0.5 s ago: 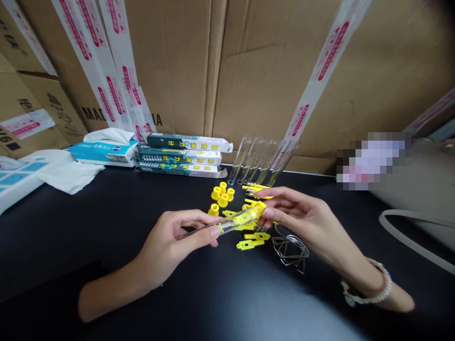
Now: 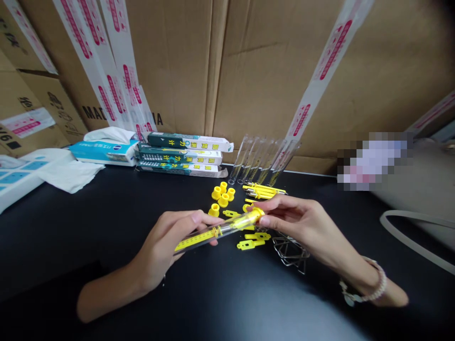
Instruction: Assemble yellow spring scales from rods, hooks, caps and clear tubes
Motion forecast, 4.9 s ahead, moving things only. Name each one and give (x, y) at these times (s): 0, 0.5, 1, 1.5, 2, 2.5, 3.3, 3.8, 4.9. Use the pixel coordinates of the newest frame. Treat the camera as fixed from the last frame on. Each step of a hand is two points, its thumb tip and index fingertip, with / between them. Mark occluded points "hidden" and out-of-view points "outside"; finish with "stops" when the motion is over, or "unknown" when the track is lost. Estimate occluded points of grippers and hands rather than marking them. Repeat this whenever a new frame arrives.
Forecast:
left hand: (204, 213)/(222, 224) (187, 192)/(229, 220) (178, 185)/(220, 222) (178, 185)/(218, 222) (182, 186)/(217, 227) (182, 191)/(213, 235) (198, 205)/(212, 229) (198, 207)/(212, 230) (203, 213)/(214, 237)
right hand: (256, 221)/(257, 214) (259, 212)/(253, 197) (264, 211)/(256, 194) (263, 211)/(255, 196) (260, 216)/(256, 208) (257, 232)/(265, 221) (263, 214)/(258, 203) (268, 216)/(261, 202) (259, 225)/(253, 217)

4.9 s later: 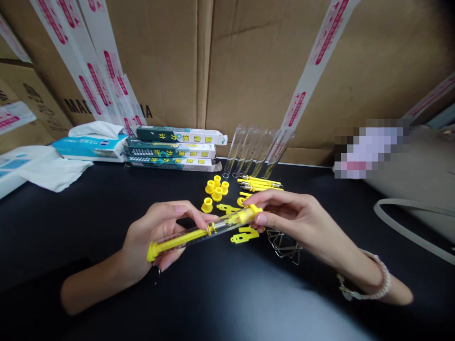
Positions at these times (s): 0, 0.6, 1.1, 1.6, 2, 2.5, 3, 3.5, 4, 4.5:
clear tube spring scale with yellow ends: (204, 232) (203, 228) (200, 213) (195, 207) (202, 212) (203, 217) (204, 223) (204, 222) (196, 224) (195, 231)
small yellow ring cap: hidden hidden (271, 209) (271, 209) (270, 211) (276, 187) (263, 200) (261, 201) (254, 214) (260, 222)
left hand: (192, 207)/(204, 232) (211, 215)/(216, 209) (201, 206)/(213, 202) (197, 201)/(206, 193) (201, 208)/(212, 202) (203, 212)/(213, 207) (208, 216)/(217, 214) (208, 216)/(216, 214) (198, 215)/(206, 217) (195, 217)/(206, 225)
right hand: (250, 218)/(245, 209) (249, 214)/(244, 196) (275, 183)/(261, 175) (280, 192)/(275, 190) (269, 212)/(267, 208) (276, 190)/(267, 183) (261, 202)/(255, 195) (262, 205)/(253, 187) (257, 209)/(253, 216) (258, 228)/(252, 223)

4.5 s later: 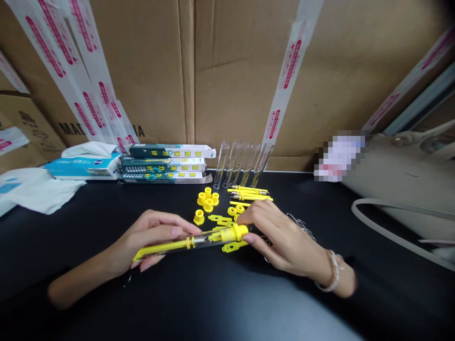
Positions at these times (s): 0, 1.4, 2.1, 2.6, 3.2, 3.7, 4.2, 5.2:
right hand: (244, 237)/(239, 232) (243, 241)/(239, 233) (243, 235)/(239, 232) (243, 228)/(241, 232) (243, 229)/(245, 242) (245, 231)/(249, 246) (246, 231)/(238, 234) (243, 228)/(241, 234)

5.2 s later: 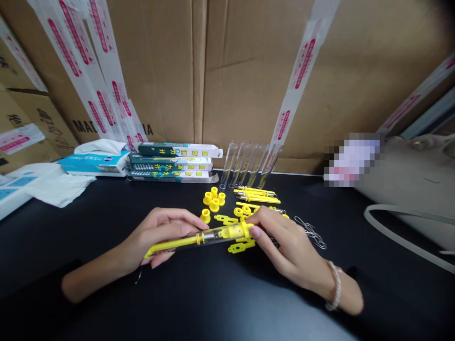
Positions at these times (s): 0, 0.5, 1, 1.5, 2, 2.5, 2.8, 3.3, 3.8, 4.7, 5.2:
clear tube spring scale with yellow ends: (198, 239) (199, 240) (199, 239) (198, 236) (197, 239) (196, 236) (196, 237) (198, 236) (198, 242) (226, 235) (227, 240)
small yellow ring cap: (250, 230) (249, 229) (247, 229) (246, 222) (245, 225) (245, 222) (245, 225) (249, 221) (243, 221) (257, 193) (254, 195)
left hand: (196, 228)/(205, 231) (197, 228)/(204, 232) (201, 236)/(210, 232) (189, 214)/(213, 226) (191, 224)/(214, 226) (172, 190)/(208, 229) (174, 193)/(207, 232) (193, 218)/(207, 229) (205, 255)/(217, 217) (203, 297)/(228, 224) (211, 325)/(231, 254)
right hand: (251, 229)/(248, 235) (249, 231)/(241, 218) (246, 237)/(239, 224) (244, 227)/(238, 218) (241, 230)/(236, 220) (244, 230)/(238, 217) (242, 230)/(237, 220) (246, 222)/(244, 219) (240, 225)/(238, 217) (259, 194)/(247, 189) (257, 196)/(243, 192)

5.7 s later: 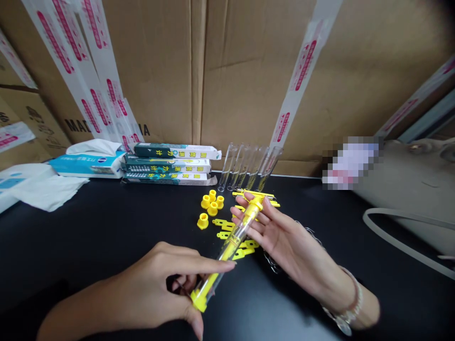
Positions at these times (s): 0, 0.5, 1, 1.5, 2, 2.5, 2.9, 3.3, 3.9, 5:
clear tube spring scale with yellow ends: (229, 250) (229, 246) (230, 251) (230, 252) (228, 253) (231, 248) (232, 246) stops
left hand: outside/(234, 269) (199, 294)/(232, 267) (197, 299)/(235, 275) (195, 300)/(236, 277) (195, 298)/(236, 275) (199, 290)/(234, 268) (200, 290)/(235, 265) (201, 282)/(234, 259) (203, 283)/(239, 265) (202, 283)/(239, 262)
right hand: (263, 196)/(245, 196) (262, 200)/(248, 191) (262, 204)/(254, 188) (258, 205)/(246, 193) (260, 205)/(249, 208) (263, 203)/(250, 204) (262, 202)/(250, 196) (266, 200)/(255, 195) (270, 198)/(258, 194) (265, 199)/(249, 200)

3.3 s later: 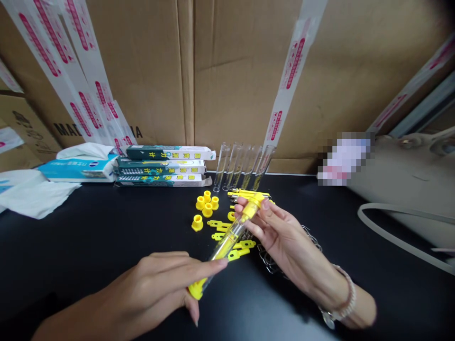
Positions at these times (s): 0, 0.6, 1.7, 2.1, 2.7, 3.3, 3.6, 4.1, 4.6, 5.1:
left hand: (195, 286)/(226, 262) (196, 287)/(231, 268) (194, 287)/(231, 265) (194, 286)/(231, 267) (193, 291)/(231, 270) (195, 292)/(232, 272) (192, 294)/(228, 273) (194, 295)/(230, 273) (195, 300)/(230, 274) (190, 267)/(212, 240)
right hand: (259, 200)/(248, 196) (262, 198)/(251, 194) (257, 199)/(242, 200) (256, 200)/(243, 205) (253, 203)/(239, 205) (254, 202)/(241, 203) (256, 202)/(248, 210) (254, 201)/(243, 205) (258, 199)/(245, 200) (257, 205)/(251, 202)

